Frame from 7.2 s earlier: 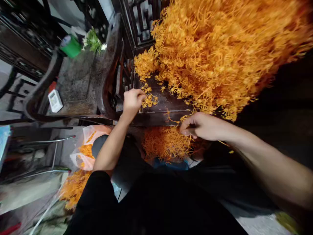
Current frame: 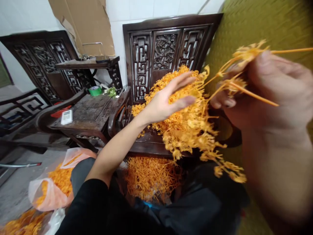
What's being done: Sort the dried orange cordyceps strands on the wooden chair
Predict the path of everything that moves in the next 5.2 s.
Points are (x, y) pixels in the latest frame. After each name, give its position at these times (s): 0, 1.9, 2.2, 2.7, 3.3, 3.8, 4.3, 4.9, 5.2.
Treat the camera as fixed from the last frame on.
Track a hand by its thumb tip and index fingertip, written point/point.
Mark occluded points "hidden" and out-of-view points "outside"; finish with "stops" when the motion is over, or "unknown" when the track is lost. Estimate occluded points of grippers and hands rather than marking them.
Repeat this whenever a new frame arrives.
branched orange dried stalk with florets: (215, 111) (273, 89) (226, 115) (162, 141) (157, 146) (157, 142) (157, 143) (157, 148) (159, 150)
left hand: (180, 93)/(182, 84) (221, 64)/(214, 67) (228, 84)/(223, 81) (148, 134)/(147, 133) (149, 134)/(151, 128) (151, 136)/(148, 123) (151, 133)/(150, 126) (144, 127)/(144, 129) (143, 127)/(143, 127)
right hand: (250, 53)/(232, 73) outside (248, 98)/(236, 97) (164, 131)/(160, 132) (153, 133)/(155, 140) (155, 133)/(155, 136) (153, 135)/(153, 137) (154, 139)/(156, 141) (155, 142)/(157, 144)

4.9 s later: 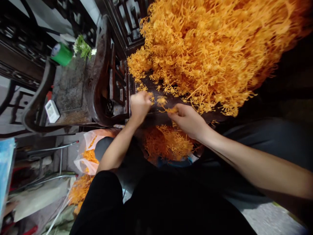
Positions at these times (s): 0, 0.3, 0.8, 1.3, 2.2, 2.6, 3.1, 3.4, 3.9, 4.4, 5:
branched orange dried stalk with florets: (174, 127) (176, 128) (171, 133) (174, 138) (167, 129) (169, 132) (181, 120) (174, 132) (178, 133) (177, 130) (178, 123)
left hand: (148, 97)/(149, 99) (147, 95)/(148, 93) (144, 95)/(145, 98) (165, 116)/(166, 118) (166, 116)/(163, 108) (163, 118)/(161, 117) (146, 111)/(147, 113) (142, 99)/(146, 89) (166, 129)/(167, 125) (138, 99)/(140, 98) (143, 89)/(145, 87)
right hand: (167, 114)/(171, 117) (168, 117)/(172, 120) (166, 123)/(169, 126) (165, 123)/(170, 127) (162, 115)/(162, 107) (160, 110)/(159, 113) (186, 92)/(185, 98) (176, 96)/(178, 105) (163, 118)/(184, 114) (166, 122)/(176, 125) (175, 119)/(173, 118)

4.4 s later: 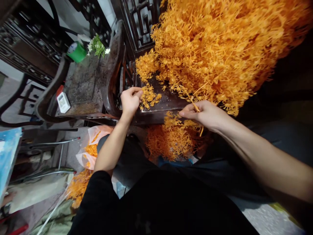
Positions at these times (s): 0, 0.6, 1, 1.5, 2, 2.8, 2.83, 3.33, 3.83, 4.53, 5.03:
branched orange dried stalk with florets: (183, 121) (184, 116) (183, 120) (186, 117) (193, 128) (183, 118) (181, 116) (177, 110) (182, 112) (197, 113) (208, 109)
left hand: (147, 94)/(148, 93) (151, 86)/(152, 85) (171, 110)/(176, 96) (158, 90)/(157, 91) (156, 89)/(159, 82) (173, 116)/(171, 116) (172, 115)/(169, 115) (153, 94)/(154, 89) (171, 107)/(172, 97) (166, 94)/(169, 94) (172, 96)/(172, 102)
right hand: (173, 114)/(182, 118) (181, 112)/(179, 112) (175, 109)/(178, 113) (179, 107)/(188, 111) (186, 118)/(195, 125) (179, 118)/(192, 115) (178, 121)/(187, 117) (181, 110)/(187, 113) (177, 107)/(183, 111) (190, 108)/(199, 110) (204, 99)/(211, 100)

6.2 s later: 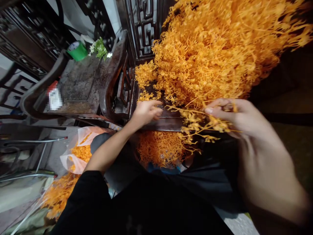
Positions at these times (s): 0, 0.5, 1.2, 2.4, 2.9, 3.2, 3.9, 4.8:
branched orange dried stalk with florets: (203, 122) (193, 121) (207, 124) (182, 123) (178, 125) (179, 122) (198, 120) (198, 129)
left hand: (159, 110)/(159, 102) (175, 116)/(180, 118) unknown
right hand: (201, 114)/(210, 111) (188, 113)/(194, 111) (200, 111)/(209, 109) (174, 118)/(181, 119) (171, 121)/(178, 121) (174, 121)/(185, 121) (192, 116)/(197, 116) (191, 123)/(201, 121)

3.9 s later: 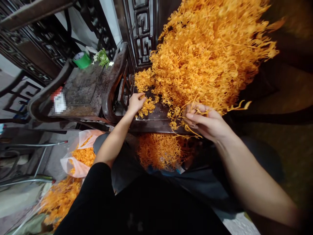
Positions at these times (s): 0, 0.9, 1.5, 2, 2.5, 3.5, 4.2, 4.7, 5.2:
branched orange dried stalk with florets: (191, 119) (191, 127) (208, 115) (198, 116) (202, 112) (217, 117) (203, 118) (175, 128) (166, 139)
right hand: (185, 116)/(190, 116) (185, 122)/(193, 120) (205, 112)/(209, 108) (197, 111)/(198, 107) (196, 107)/(196, 104) (221, 108)/(225, 106) (203, 107)/(204, 103) (168, 135)/(170, 135) (165, 147)/(162, 146)

